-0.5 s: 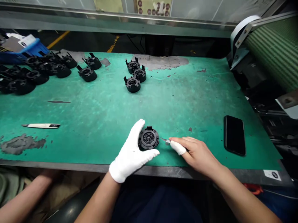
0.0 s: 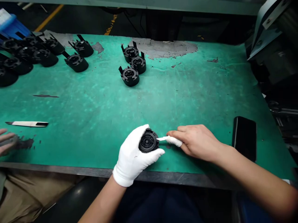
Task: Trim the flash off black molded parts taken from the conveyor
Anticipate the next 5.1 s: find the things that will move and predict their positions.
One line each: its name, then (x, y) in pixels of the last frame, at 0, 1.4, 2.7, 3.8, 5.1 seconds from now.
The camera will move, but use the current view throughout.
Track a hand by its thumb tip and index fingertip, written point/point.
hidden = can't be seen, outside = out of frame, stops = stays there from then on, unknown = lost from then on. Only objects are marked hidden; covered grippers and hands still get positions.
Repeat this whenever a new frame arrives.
black round molded part: (148, 141) (146, 182) (145, 179) (140, 186) (139, 186)
white-handled trimming knife: (169, 138) (183, 192) (170, 196) (159, 188) (160, 187)
left hand: (161, 151)/(148, 127) (144, 180)/(149, 170) (147, 188)/(149, 170) (154, 183)/(152, 177) (152, 184)/(153, 186)
right hand: (177, 135)/(168, 131) (184, 195)/(172, 184) (165, 200)/(163, 178) (162, 189)/(155, 201) (163, 186)/(157, 199)

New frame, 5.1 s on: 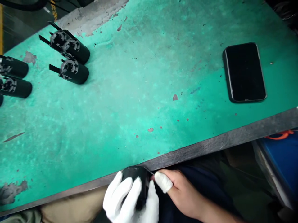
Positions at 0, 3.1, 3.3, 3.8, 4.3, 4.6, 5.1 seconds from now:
black round molded part: (135, 185) (43, 66) stops
black round molded part: hidden hidden (109, 68) (121, 119) (127, 147) (138, 141) (137, 141)
white-handled trimming knife: (156, 177) hidden hidden hidden (160, 140) (170, 139) (168, 125)

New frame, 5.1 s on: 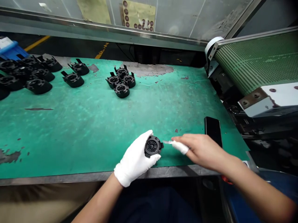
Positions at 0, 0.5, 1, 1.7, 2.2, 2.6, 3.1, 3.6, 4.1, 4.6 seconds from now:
black round molded part: (153, 146) (153, 146) (153, 146) (142, 142) (132, 132) (133, 131) (136, 146) (140, 146) stops
white-handled trimming knife: (173, 143) (174, 143) (186, 125) (160, 140) (167, 134) (149, 127) (171, 116) (153, 144) stops
left hand: (156, 155)/(152, 132) (156, 155)/(153, 132) (155, 155)/(153, 132) (150, 150)/(141, 129) (132, 143)/(127, 120) (142, 137)/(128, 117) (140, 156)/(135, 127) (152, 150)/(136, 131) (152, 150)/(138, 132) (153, 150)/(138, 132)
right hand: (183, 144)/(174, 139) (183, 146)/(173, 140) (192, 135)/(184, 128) (171, 140)/(163, 137) (172, 137)/(165, 134) (156, 128)/(148, 127) (174, 124)/(169, 119) (162, 146)/(153, 141) (163, 146)/(153, 141) (165, 146)/(154, 141)

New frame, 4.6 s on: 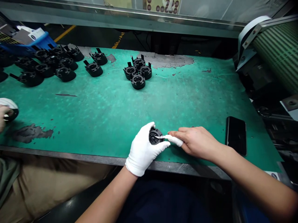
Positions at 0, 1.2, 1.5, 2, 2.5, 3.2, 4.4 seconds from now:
white-handled trimming knife: (167, 137) (178, 135) (165, 142) (165, 136) (166, 134) (166, 147) (167, 134)
left hand: (167, 143)/(153, 124) (158, 160)/(154, 121) (168, 152)/(148, 124) stops
right hand: (181, 140)/(168, 134) (185, 144)/(176, 139) (174, 146)/(165, 141) (174, 139)/(166, 134) (174, 140)/(169, 134) (175, 151)/(173, 154) (176, 136)/(166, 132)

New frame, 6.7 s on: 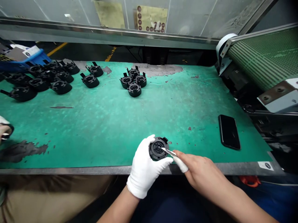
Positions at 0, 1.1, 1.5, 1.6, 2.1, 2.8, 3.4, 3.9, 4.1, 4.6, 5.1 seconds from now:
black round molded part: (158, 149) (163, 144) (163, 145) (164, 145) (164, 145) stops
white-handled trimming knife: (172, 153) (175, 140) (177, 140) (180, 146) (176, 141) (175, 150) (174, 144) (173, 143) (173, 141) (177, 150) (178, 146)
left hand: (169, 158)/(154, 138) (171, 152)/(160, 132) (172, 153)/(162, 134) (172, 153)/(162, 134) (172, 152)/(162, 134) (172, 152)/(162, 134) (172, 150)/(160, 133) (171, 149)/(164, 135) (172, 149)/(164, 136) (174, 149)/(162, 137) (175, 147)/(163, 137)
right hand: (186, 166)/(172, 153) (185, 143)/(175, 140) (186, 145)/(179, 143) (187, 149)/(181, 148) (184, 146)/(177, 143) (183, 159)/(175, 155) (182, 148)/(175, 143) (183, 148)/(175, 142) (182, 145)/(175, 139) (187, 154)/(179, 149) (187, 153)/(180, 146)

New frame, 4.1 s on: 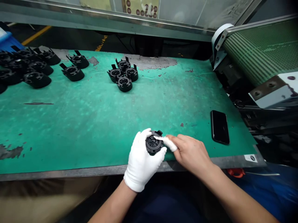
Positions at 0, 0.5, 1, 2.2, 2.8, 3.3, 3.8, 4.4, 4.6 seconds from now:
white-handled trimming knife: (164, 139) (167, 148) (169, 144) (172, 143) (169, 151) (167, 150) (174, 147) (166, 140) (165, 139)
left hand: (162, 147)/(154, 134) (164, 147)/(152, 135) (165, 145)/(153, 136) (162, 152)/(155, 135) (165, 153)/(156, 137) (164, 154)/(156, 139) (151, 145)/(148, 124) (156, 151)/(151, 125) (157, 150)/(152, 126)
right hand: (172, 142)/(166, 136) (178, 152)/(170, 146) (178, 151)/(171, 144) (181, 149)/(171, 144) (177, 159)/(167, 154) (178, 158)/(166, 152) (183, 152)/(171, 150) (173, 141)/(166, 139) (175, 140)/(165, 137)

